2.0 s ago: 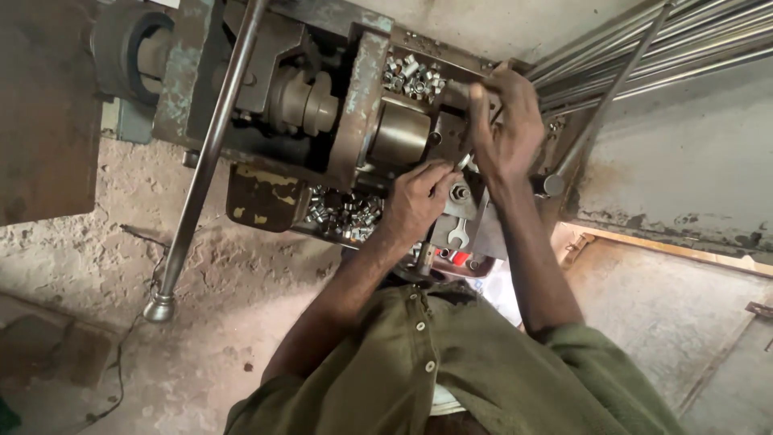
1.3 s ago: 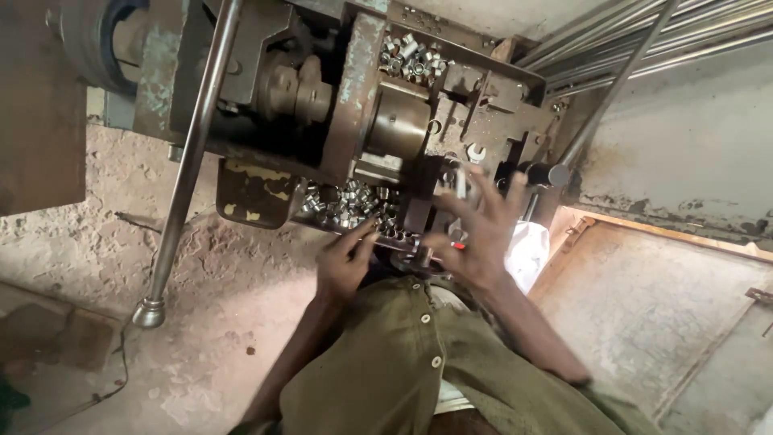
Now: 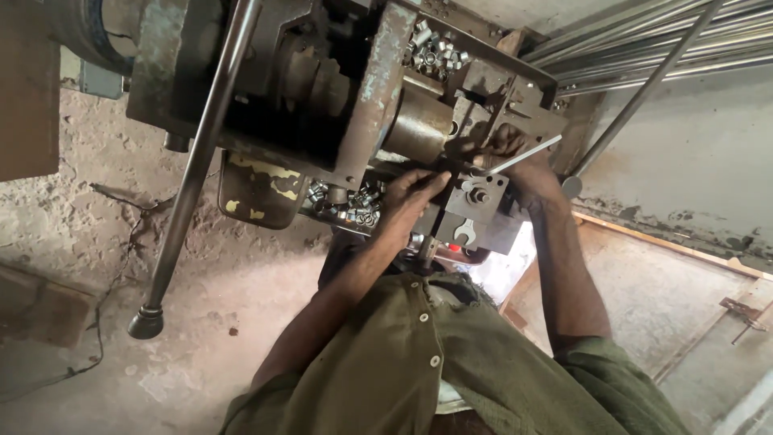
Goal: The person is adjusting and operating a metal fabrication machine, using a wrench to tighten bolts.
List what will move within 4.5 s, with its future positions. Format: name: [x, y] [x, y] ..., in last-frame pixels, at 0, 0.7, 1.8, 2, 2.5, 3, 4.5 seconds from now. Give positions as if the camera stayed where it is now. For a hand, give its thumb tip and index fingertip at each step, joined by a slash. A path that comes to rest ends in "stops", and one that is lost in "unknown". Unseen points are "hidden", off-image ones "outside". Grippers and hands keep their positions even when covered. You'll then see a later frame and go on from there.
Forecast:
left hand: [446, 179]/[443, 181] [446, 172]/[441, 178] [449, 173]/[440, 174] [446, 173]/[441, 166] [441, 175]/[444, 165] [440, 173]/[442, 165] [408, 194]/[406, 187]
right hand: [478, 158]/[505, 146] [469, 162]/[469, 151] [474, 155]/[484, 137] [479, 152]/[490, 131] [482, 146]/[499, 133] [478, 144]/[498, 132] [520, 137]/[543, 147]

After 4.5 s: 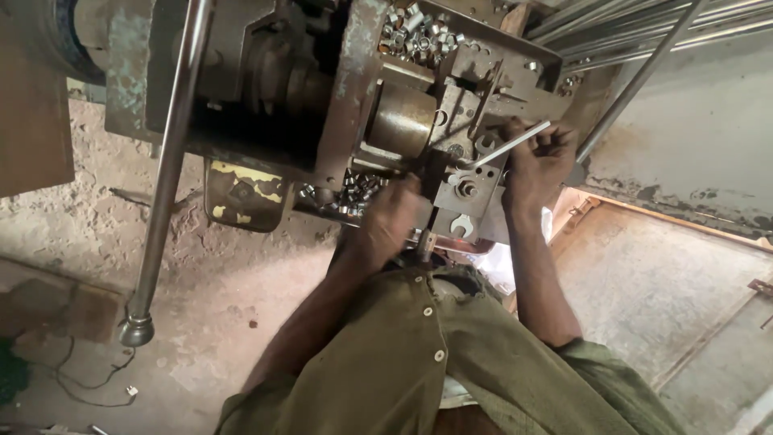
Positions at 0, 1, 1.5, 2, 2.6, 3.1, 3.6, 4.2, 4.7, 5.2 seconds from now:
small flat metal tool bit: hidden [578, 163] [683, 180] outside [761, 207] [755, 211] [771, 230] outside outside [635, 261]
left hand: [401, 188]/[399, 180] [444, 215]/[454, 202] [678, 255]/[719, 195] outside [770, 265]/outside [764, 268]/outside [772, 278]/outside [771, 287]/outside [763, 295]/outside [622, 281]/[628, 249]
right hand: [515, 122]/[540, 131] [615, 175]/[622, 159] [721, 204]/[734, 181] outside/[752, 202] [744, 230]/[737, 201] [742, 234]/[730, 203] [745, 250]/[745, 226] [728, 281]/outside [722, 288]/[771, 309] [620, 279]/[647, 281]

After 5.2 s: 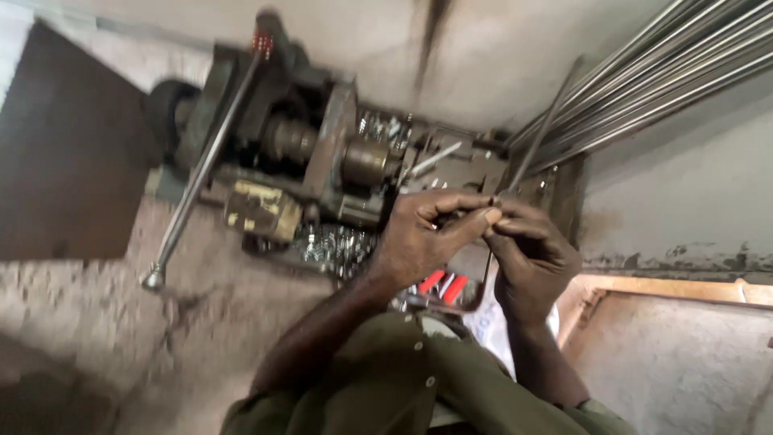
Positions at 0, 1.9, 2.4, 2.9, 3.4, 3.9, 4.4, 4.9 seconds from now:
small flat metal tool bit: [495, 208] [441, 169] [473, 195] [435, 176] hidden hidden hidden [404, 195]
right hand: [496, 230]/[509, 223] [439, 176]/[451, 169] [444, 213]/[454, 209] [428, 184]/[439, 181] [430, 181]/[439, 176] [425, 183]/[437, 175] [445, 178]/[455, 170] [412, 189]/[416, 186]

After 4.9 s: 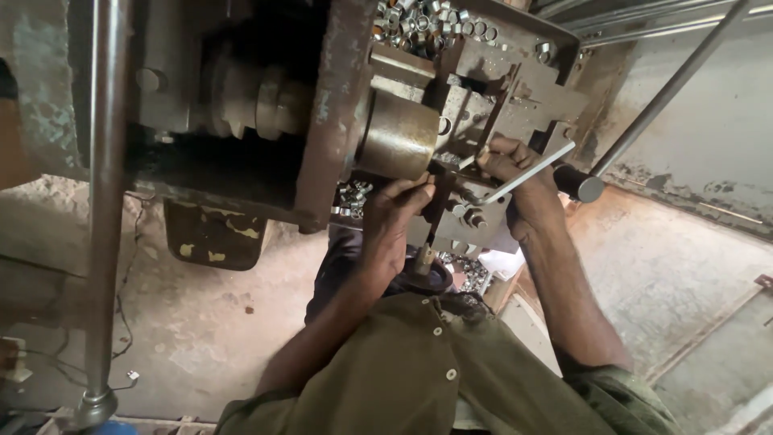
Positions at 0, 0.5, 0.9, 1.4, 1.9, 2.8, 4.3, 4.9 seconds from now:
small flat metal tool bit: [467, 161] [453, 166] [450, 168] [454, 168] stops
left hand: [430, 191]/[428, 178] [436, 187]/[435, 176] [433, 189]/[436, 174] [435, 194]/[439, 178] [431, 194]/[440, 178] [434, 201]/[439, 178] [436, 190]/[444, 170] [427, 205]/[448, 161]
right hand: [485, 157]/[487, 143] [469, 162]/[464, 145] [470, 170]/[468, 152] [466, 177]/[463, 156] [464, 174]/[461, 160] [467, 178]/[460, 165] [464, 177]/[459, 165] [468, 177]/[463, 161]

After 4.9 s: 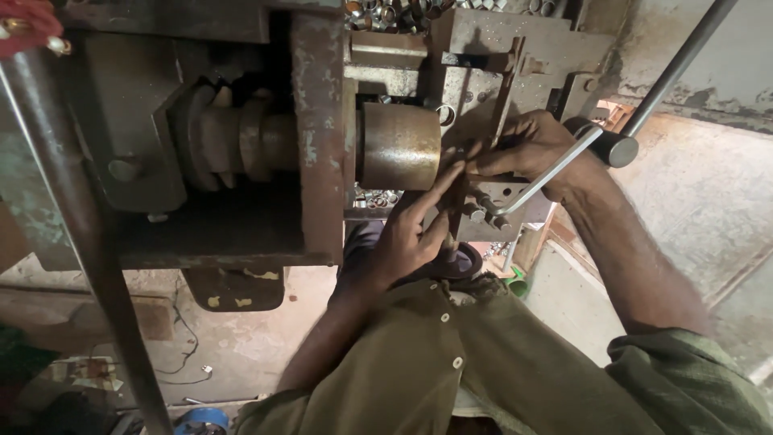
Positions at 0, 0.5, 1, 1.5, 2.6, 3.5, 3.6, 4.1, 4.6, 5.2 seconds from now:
L-shaped steel socket wrench: [548, 174] [548, 174] [548, 174] [549, 176] [453, 222] [499, 237] [495, 236] [442, 210] [497, 162] [539, 190]
left hand: [441, 211]/[455, 164] [453, 206]/[466, 156] [447, 202]/[461, 157] [446, 204]/[464, 160] [440, 204]/[455, 168] [443, 203]/[462, 159] [444, 205]/[463, 159] [438, 205]/[443, 173] [441, 203]/[442, 175] [447, 199]/[465, 151]
right hand: [479, 171]/[471, 153] [482, 170]/[476, 148] [548, 149]/[558, 138] [557, 187]/[572, 161] [391, 254]/[401, 223] [504, 263]/[516, 239] [480, 268]/[495, 250] [408, 221]/[404, 201] [482, 102]/[490, 84] [523, 202]/[555, 155]

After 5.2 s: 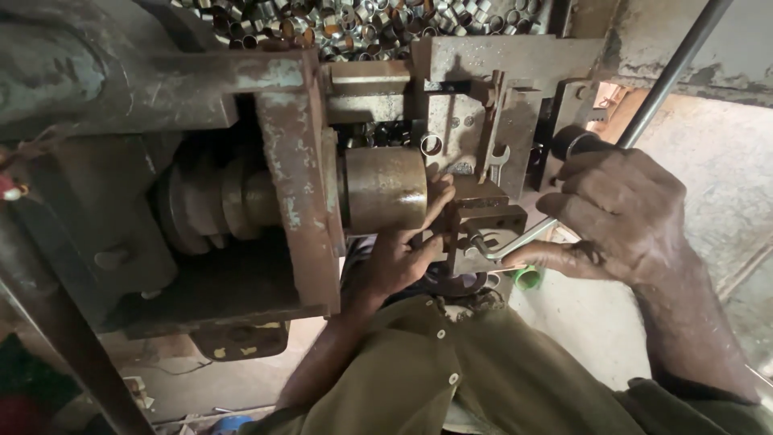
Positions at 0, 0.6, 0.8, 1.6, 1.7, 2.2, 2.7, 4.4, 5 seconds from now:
L-shaped steel socket wrench: [531, 234] [536, 244] [531, 246] [522, 256] [522, 259] [518, 256] [468, 286] hidden hidden
left hand: [439, 240]/[453, 192] [437, 242]/[449, 196] [438, 239]/[449, 196] [432, 244]/[448, 197] [432, 245]/[448, 197] [440, 244]/[448, 196] [404, 288]/[393, 262] [290, 395]/[286, 384] [427, 341]/[413, 323]
right hand: [515, 249]/[545, 200] [519, 268]/[583, 235] [511, 264]/[573, 237] [484, 270]/[558, 251] [483, 271]/[559, 252] [485, 271]/[550, 245] [479, 286]/[490, 260] [441, 280]/[480, 258] [464, 317]/[480, 278]

